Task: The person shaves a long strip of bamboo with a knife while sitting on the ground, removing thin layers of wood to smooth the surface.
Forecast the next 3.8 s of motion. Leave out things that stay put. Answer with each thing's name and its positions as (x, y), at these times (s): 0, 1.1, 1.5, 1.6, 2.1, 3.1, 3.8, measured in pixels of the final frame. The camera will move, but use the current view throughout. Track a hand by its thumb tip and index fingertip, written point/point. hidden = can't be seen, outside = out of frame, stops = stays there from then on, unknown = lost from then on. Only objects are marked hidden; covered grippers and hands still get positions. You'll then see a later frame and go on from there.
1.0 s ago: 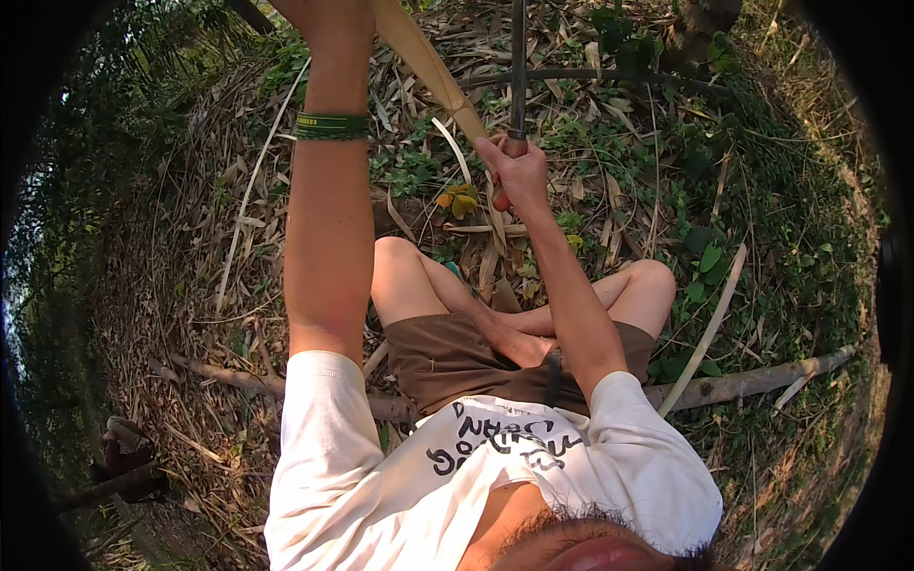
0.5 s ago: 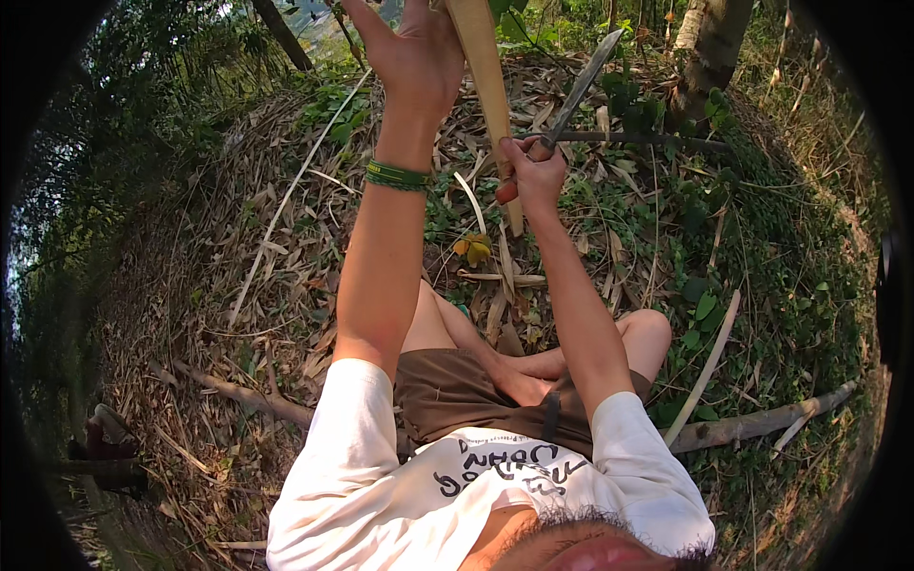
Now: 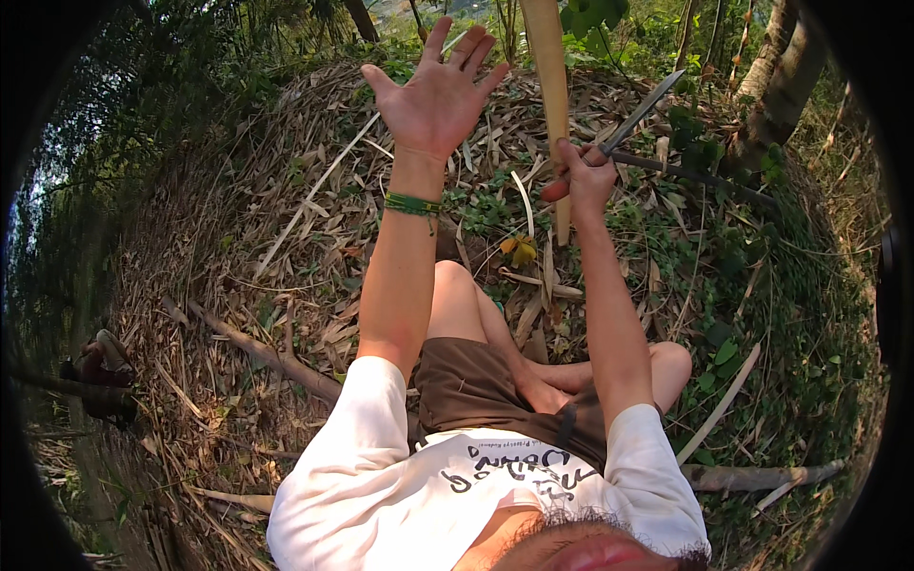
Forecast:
long wide bamboo strip: (544, 43) (634, 141) (593, 221) (610, 204) (603, 188) (604, 146) (590, 225)
knife with reddish handle: (614, 140) (663, 165) (609, 192) (620, 195) (605, 196) (599, 193) (593, 194)
left hand: (362, 67)/(445, 14) (199, 210)/(240, 123) (333, 457)/(300, 308) (408, 431)/(448, 279) (550, 482)/(635, 382) (497, 380)/(550, 273) (598, 457)/(657, 381)
right hand: (564, 140)/(579, 150) (629, 156)/(634, 168) (634, 151)/(635, 172) (641, 155)/(641, 174) (631, 152)/(632, 176) (622, 145)/(623, 170) (610, 146)/(618, 168)

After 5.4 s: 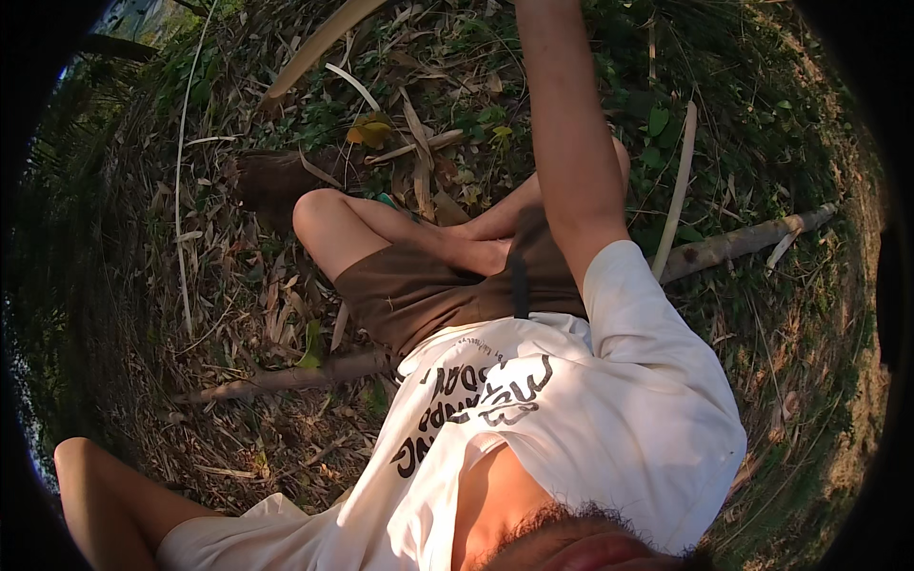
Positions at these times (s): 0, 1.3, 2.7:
long wide bamboo strip: (343, 20) (376, 11) (133, 11)
left hand: outside (233, 163)/(261, 119) unknown
right hand: outside outside (419, 33)/(416, 68)

